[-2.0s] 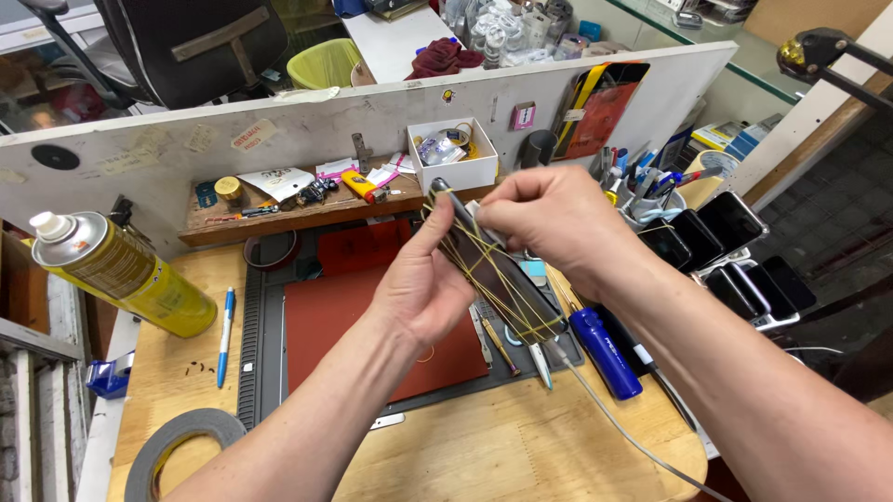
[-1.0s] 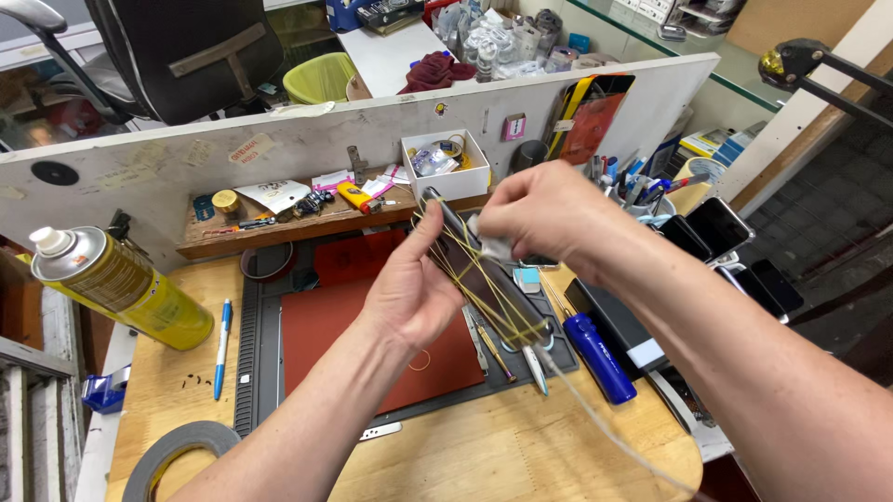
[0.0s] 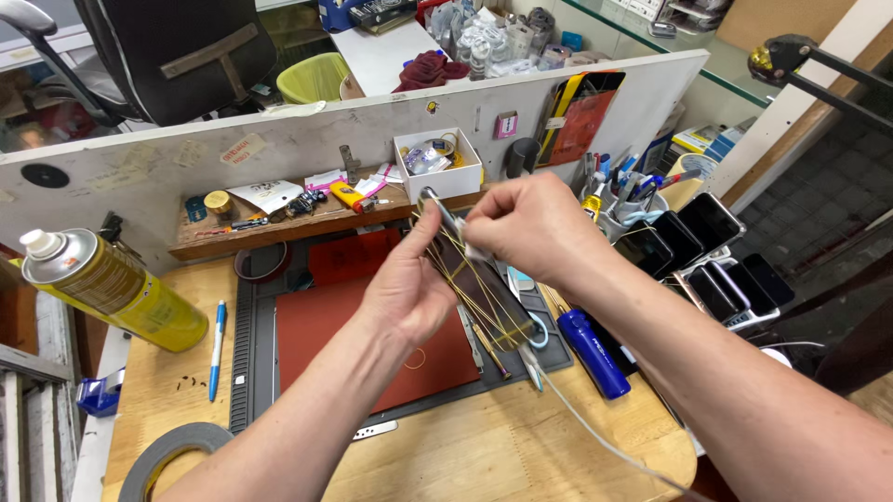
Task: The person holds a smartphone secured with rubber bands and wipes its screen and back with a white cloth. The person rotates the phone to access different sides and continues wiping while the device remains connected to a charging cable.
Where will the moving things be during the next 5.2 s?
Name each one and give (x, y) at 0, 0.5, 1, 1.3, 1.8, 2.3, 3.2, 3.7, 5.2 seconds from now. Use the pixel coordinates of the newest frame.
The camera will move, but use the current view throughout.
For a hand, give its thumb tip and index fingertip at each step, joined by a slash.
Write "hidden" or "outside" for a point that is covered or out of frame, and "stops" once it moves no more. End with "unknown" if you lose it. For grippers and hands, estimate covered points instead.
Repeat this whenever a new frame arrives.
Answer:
smartphone wrapped in rubber bands: (474, 275) (486, 280) (472, 276) (467, 269) (467, 263) (472, 275) (466, 258) (475, 255) (482, 258)
small white cloth: (473, 243) (470, 230) (474, 242) (497, 244) (494, 256) (468, 254) (507, 268) (514, 263) (502, 245)
white charging cable: (594, 434) (603, 438) (594, 431) (595, 415) (597, 418) (612, 418) (615, 388) (617, 399) (620, 393)
left hand: (426, 204)/(457, 211) (440, 211)/(467, 218) (424, 206)/(455, 213) (414, 202)/(449, 208) (416, 198)/(448, 202) (457, 210)/(455, 213) (443, 196)/(456, 202) (460, 189)/(465, 200) (465, 192)/(463, 197)
right hand: (474, 236)/(475, 239) (469, 221)/(476, 227) (469, 240)/(471, 243) (490, 230)/(489, 236) (490, 245)/(489, 251) (476, 255)/(487, 258) (508, 273)/(515, 279) (508, 256)/(518, 268) (506, 251)/(511, 257)

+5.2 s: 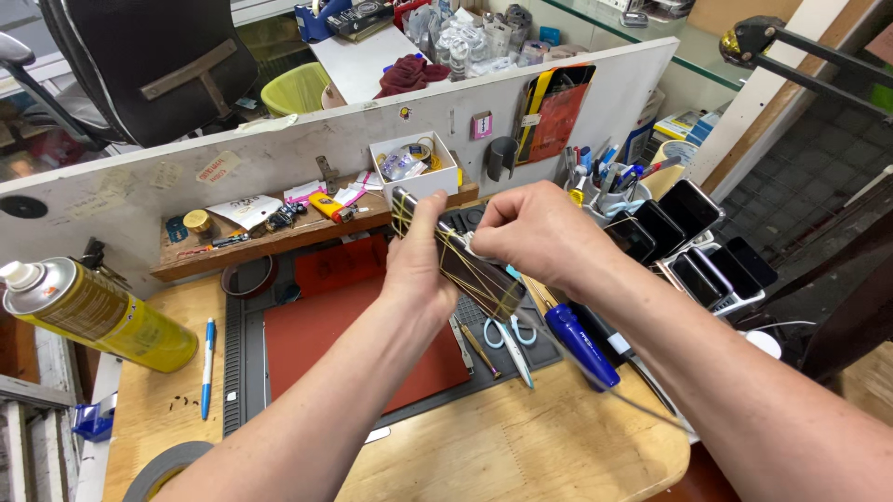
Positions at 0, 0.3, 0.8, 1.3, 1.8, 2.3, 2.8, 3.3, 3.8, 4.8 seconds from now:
smartphone wrapped in rubber bands: (458, 258) (442, 258) (446, 259) (496, 251) (496, 244) (506, 243) (521, 282) (519, 232) (463, 246) (483, 251)
small white cloth: (473, 244) (501, 217) (478, 237) (527, 204) (471, 204) (548, 218) (531, 230) (557, 224) (515, 237) (476, 237)
white charging cable: (600, 383) (598, 323) (604, 294) (612, 257) (703, 186) (707, 212) (751, 301) (660, 338) (588, 368) (568, 428)
left hand: (434, 193)/(435, 198) (405, 200)/(443, 213) (409, 209)/(461, 217) (493, 285)/(437, 193) (533, 274)/(487, 205) (524, 288)/(489, 218) (520, 321)/(522, 253) (463, 211)/(444, 232) (430, 198)/(490, 216) (462, 196)/(495, 254)
right hand: (477, 250)/(483, 255) (509, 221)/(508, 226) (490, 242)/(499, 235) (526, 218)/(536, 210) (499, 205)/(499, 196) (549, 228)/(549, 241) (538, 217)/(548, 225) (554, 223)/(545, 239) (515, 224)/(518, 220) (486, 231)/(481, 221)

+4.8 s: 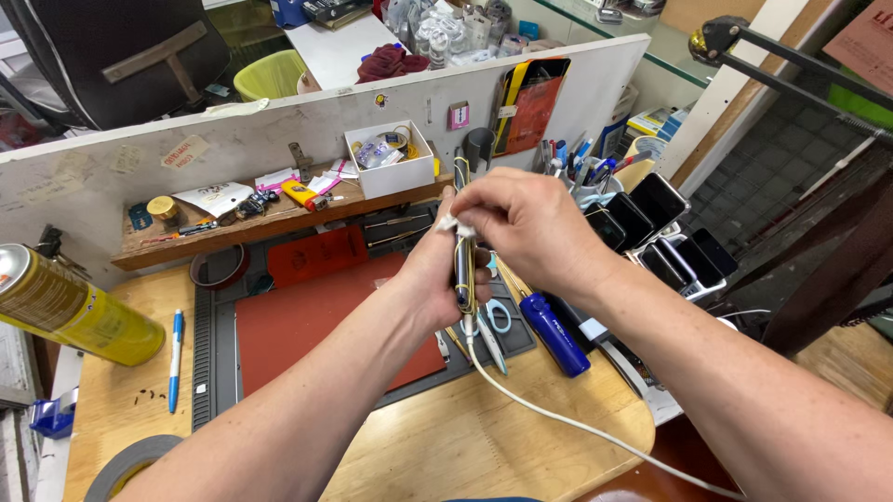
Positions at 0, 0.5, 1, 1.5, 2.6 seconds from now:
smartphone wrapped in rubber bands: (463, 240) (462, 245) (452, 237) (447, 237) (466, 260)
small white cloth: (455, 224) (450, 231) (442, 231) (439, 238) (474, 188)
white charging cable: (544, 413) (536, 417) (532, 404) (529, 406) (528, 437)
left hand: (442, 185)/(474, 243) (443, 189)/(466, 246) (434, 187)/(464, 242) (433, 188)/(456, 244) (455, 205)/(492, 252)
right hand: (464, 218)/(460, 209) (459, 225)/(454, 212) (456, 223)/(454, 212) (454, 228)/(449, 218) (481, 170)/(472, 160)

